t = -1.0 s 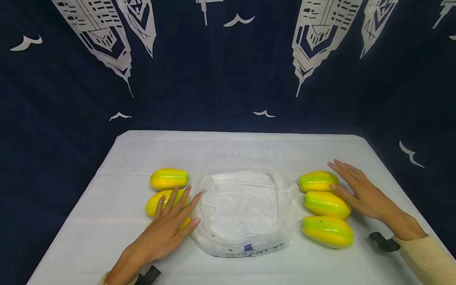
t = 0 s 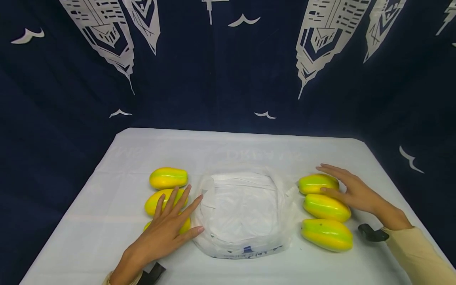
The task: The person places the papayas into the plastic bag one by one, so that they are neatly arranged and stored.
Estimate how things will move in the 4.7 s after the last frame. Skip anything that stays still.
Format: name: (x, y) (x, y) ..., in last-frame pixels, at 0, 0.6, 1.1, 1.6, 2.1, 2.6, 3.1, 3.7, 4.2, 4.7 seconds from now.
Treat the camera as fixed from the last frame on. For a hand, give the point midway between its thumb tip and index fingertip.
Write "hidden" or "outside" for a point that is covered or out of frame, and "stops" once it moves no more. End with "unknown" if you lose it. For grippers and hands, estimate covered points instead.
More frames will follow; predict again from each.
yellow-green papaya: (318, 184) (318, 184) (318, 186) (318, 185) (316, 181) (311, 178) (307, 178) (302, 180) (298, 183) (293, 185)
right hand: (323, 179) (322, 182) (323, 182) (322, 180) (320, 177) (316, 174) (311, 175) (305, 177) (302, 180) (297, 183)

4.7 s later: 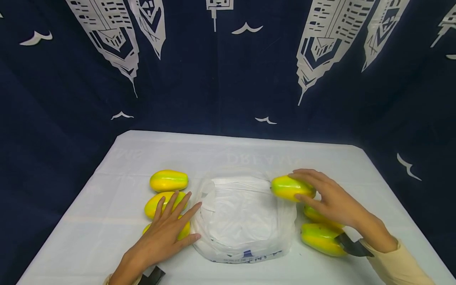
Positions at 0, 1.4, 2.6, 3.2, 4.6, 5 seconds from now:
yellow-green papaya: (293, 188) (271, 204) (245, 215) (238, 221) (230, 229) (229, 229)
right hand: (297, 186) (276, 202) (248, 213) (240, 218) (231, 226) (231, 225)

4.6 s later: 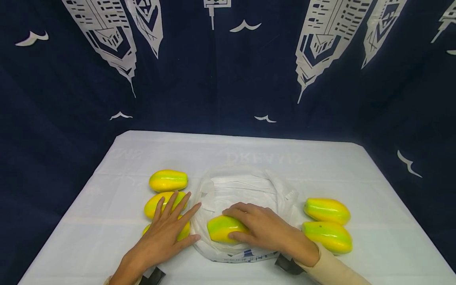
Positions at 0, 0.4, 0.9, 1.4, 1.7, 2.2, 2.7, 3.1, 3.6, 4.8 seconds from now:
right hand: (231, 225) (231, 224) (233, 222) (246, 213) (260, 210) (277, 211) (297, 216) (313, 220) (322, 223) (323, 234)

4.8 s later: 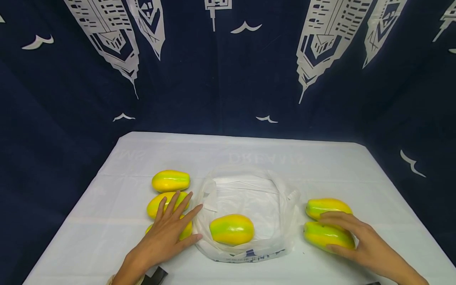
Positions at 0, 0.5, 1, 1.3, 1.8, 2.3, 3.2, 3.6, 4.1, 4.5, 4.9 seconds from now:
yellow-green papaya: (329, 237) (329, 237) (330, 238) (330, 237) (329, 237) (330, 235) (327, 221) (317, 217) (305, 212) (291, 207) (284, 199)
right hand: (325, 234) (322, 236) (323, 236) (323, 237) (323, 236) (325, 234) (325, 219) (316, 215) (306, 208) (295, 204) (290, 196)

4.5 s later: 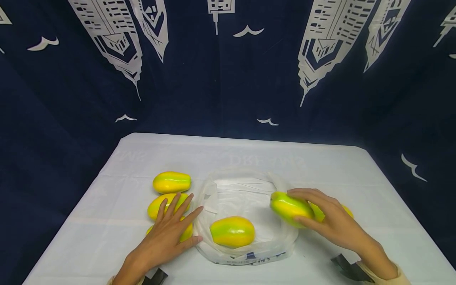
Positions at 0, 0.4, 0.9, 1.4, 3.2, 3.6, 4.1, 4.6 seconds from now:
yellow-green papaya: (292, 209) (285, 201) (270, 211) (273, 220) (271, 228) stops
right hand: (296, 207) (291, 198) (275, 209) (275, 220) (270, 230) (272, 228) (279, 222) (290, 216)

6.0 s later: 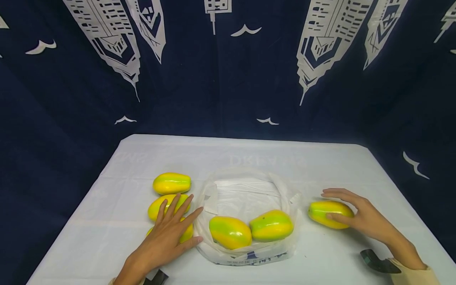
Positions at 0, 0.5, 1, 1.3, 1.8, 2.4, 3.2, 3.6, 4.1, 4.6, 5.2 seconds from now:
yellow-green papaya: (331, 215) (331, 215) (330, 213) (329, 214) (329, 213) (331, 212) (331, 204) (328, 200) (319, 196) (308, 194) (290, 186)
right hand: (328, 206) (327, 208) (326, 210) (327, 212) (327, 213) (328, 211) (330, 202) (326, 200) (318, 196) (305, 193) (289, 188)

